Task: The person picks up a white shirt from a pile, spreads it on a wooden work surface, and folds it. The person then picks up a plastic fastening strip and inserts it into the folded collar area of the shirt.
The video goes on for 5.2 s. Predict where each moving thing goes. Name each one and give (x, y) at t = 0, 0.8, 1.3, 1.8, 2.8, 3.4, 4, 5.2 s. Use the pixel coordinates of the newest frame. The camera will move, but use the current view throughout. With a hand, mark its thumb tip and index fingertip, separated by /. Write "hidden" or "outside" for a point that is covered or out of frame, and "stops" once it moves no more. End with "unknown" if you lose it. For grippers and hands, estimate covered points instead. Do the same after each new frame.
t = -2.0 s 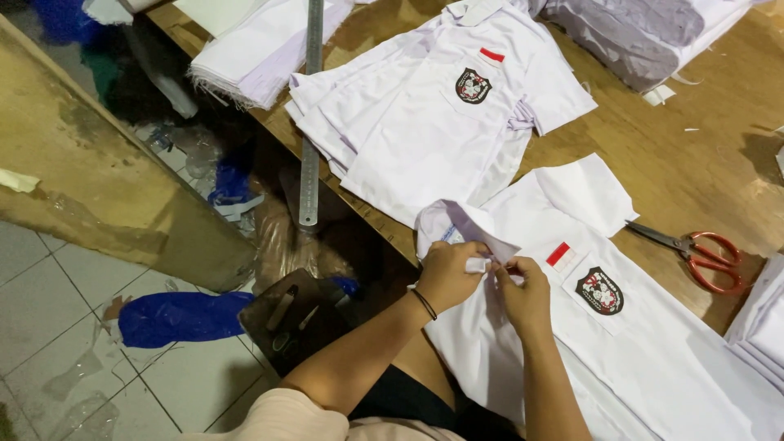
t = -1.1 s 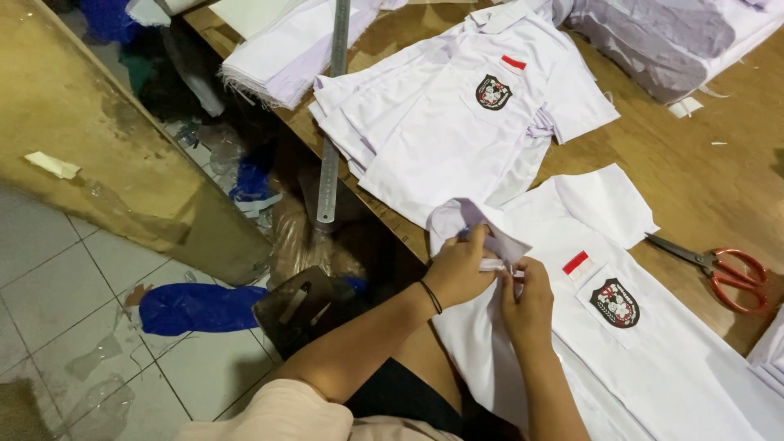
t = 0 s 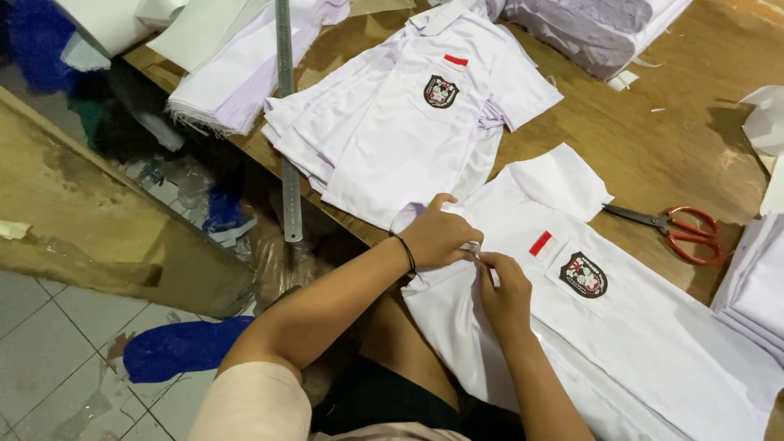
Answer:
white short-sleeved shirt with crest and flag patch: (565, 312) (571, 306) (574, 305) (577, 303) (580, 305) (583, 305) (583, 303) (580, 308)
left hand: (470, 260)/(475, 246) (471, 252)/(477, 247) (465, 250)/(480, 247) (463, 250)/(476, 246) (472, 246)/(478, 246) (473, 243)/(485, 244) (473, 247)/(478, 255) (507, 318)/(509, 315)
right hand: (480, 262)/(479, 260) (476, 260)/(481, 256) (487, 254)/(488, 262) (488, 256)/(489, 261) (489, 254)/(483, 253) (487, 251)/(485, 251) (484, 255)/(488, 249) (519, 301)/(522, 294)

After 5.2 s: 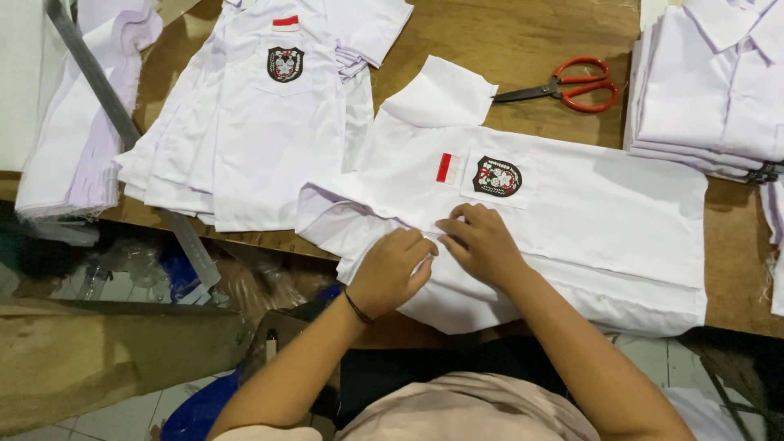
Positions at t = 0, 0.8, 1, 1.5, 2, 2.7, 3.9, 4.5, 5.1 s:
left hand: (430, 260)/(432, 256) (430, 244)/(425, 240) (434, 243)/(427, 240) (438, 240)/(430, 237) (437, 239)/(428, 239) (430, 245)/(427, 243) (430, 239)/(434, 224) (427, 238)/(428, 231) (431, 236)/(427, 230)

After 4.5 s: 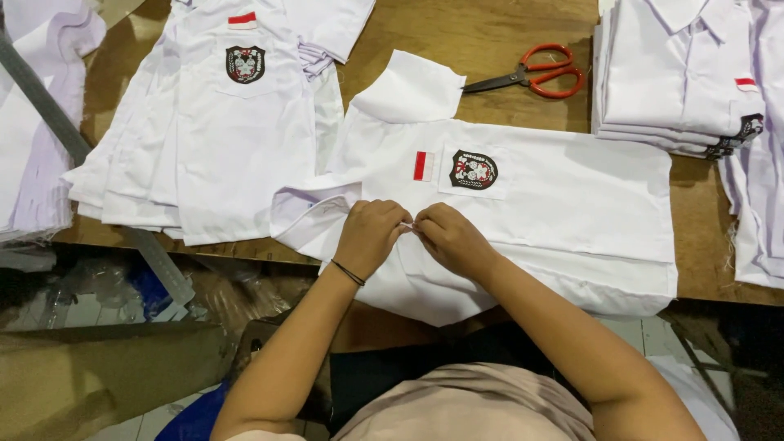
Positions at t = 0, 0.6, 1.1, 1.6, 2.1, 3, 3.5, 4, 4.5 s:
left hand: (407, 230)/(407, 223) (411, 227)/(406, 222) (411, 222)/(402, 221) (410, 225)/(411, 227) (412, 224)/(411, 222) (406, 253)/(400, 221) (443, 257)/(443, 224) (463, 260)/(458, 256) (466, 261)/(462, 254)
right hand: (417, 228)/(421, 231) (417, 233)/(418, 226) (418, 223)/(424, 221) (423, 221)/(428, 226) (424, 222)/(428, 227) (494, 271)/(486, 238) (499, 268)/(499, 249) (467, 249)/(469, 252) (469, 246)/(474, 253)

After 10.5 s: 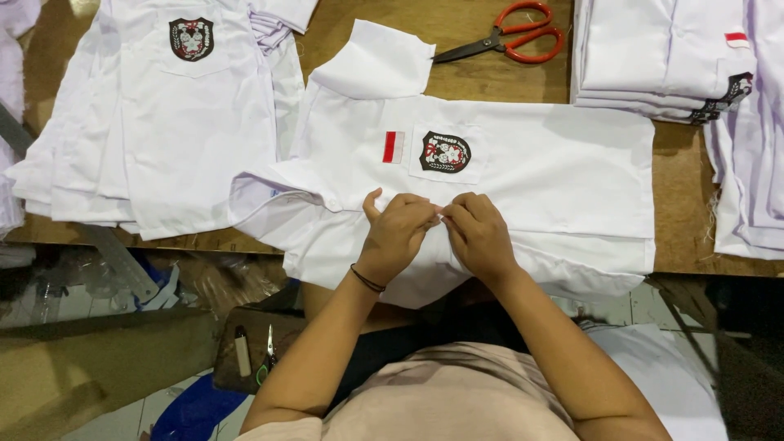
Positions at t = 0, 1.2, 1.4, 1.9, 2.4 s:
white short-sleeved shirt with crest and flag patch: (445, 192) (445, 201) (446, 202) (448, 209) (445, 209)
left hand: (435, 217)/(434, 228) (437, 239)/(434, 239) (429, 232)/(423, 220) (426, 241)/(425, 228) (424, 240)/(424, 229)
right hand: (445, 214)/(445, 216) (513, 256)/(513, 246) (571, 283)/(580, 264) (630, 293)/(632, 295) (631, 265)/(633, 262)

